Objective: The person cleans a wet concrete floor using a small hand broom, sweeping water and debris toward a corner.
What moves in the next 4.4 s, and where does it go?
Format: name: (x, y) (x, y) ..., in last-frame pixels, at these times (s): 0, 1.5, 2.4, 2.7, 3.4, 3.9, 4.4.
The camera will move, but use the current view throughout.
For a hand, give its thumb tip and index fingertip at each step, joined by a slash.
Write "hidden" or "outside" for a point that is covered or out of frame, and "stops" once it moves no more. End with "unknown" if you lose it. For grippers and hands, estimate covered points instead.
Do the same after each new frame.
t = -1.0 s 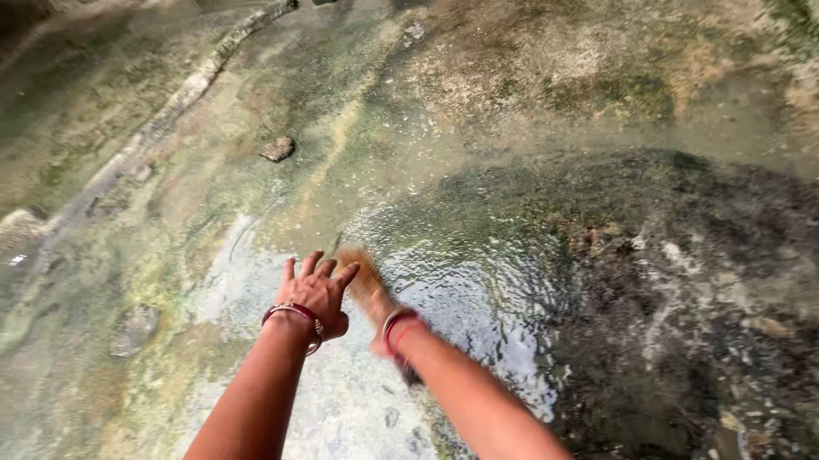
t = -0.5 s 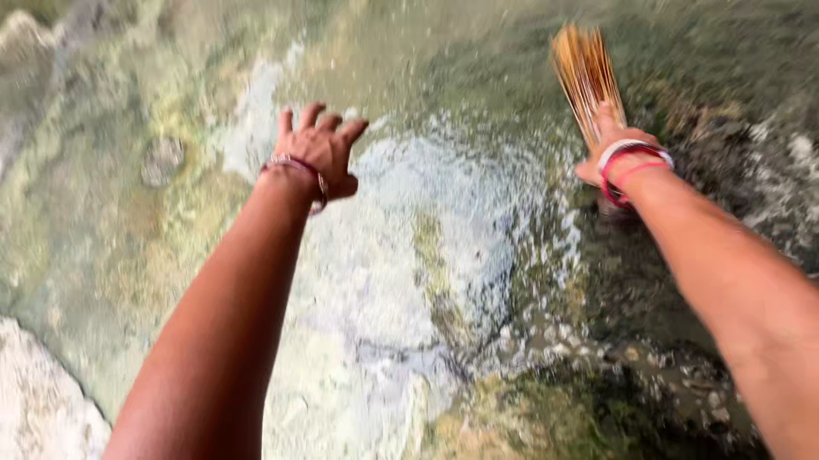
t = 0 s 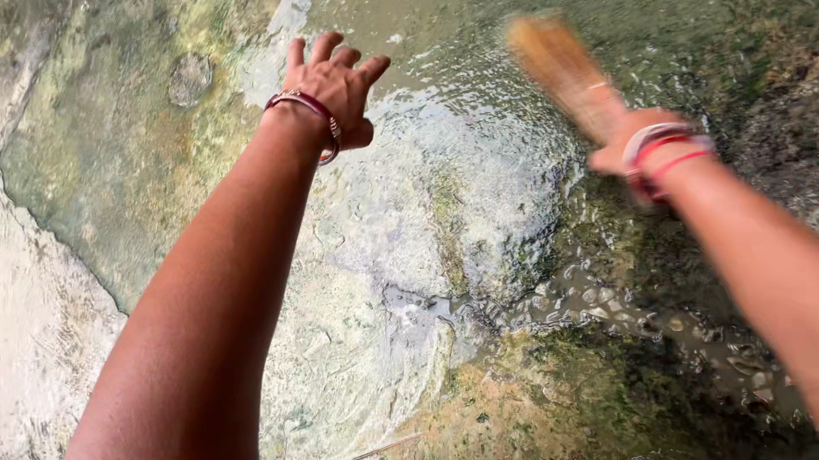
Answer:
small straw hand broom: (589, 102) (581, 134) (628, 135) (401, 209) (465, 142) outside (563, 119)
left hand: (361, 131)/(383, 58) (312, 169)/(338, 101) (301, 170)/(322, 104) (335, 157)/(358, 86) (356, 142)/(382, 72) (399, 123)/(435, 55) (439, 97)/(490, 20)
right hand: (594, 166)/(617, 121) (569, 188)/(587, 153) (600, 189)/(629, 147) (426, 250)/(426, 213) (469, 220)/(481, 165) (767, 115)/outside (548, 198)/(569, 152)

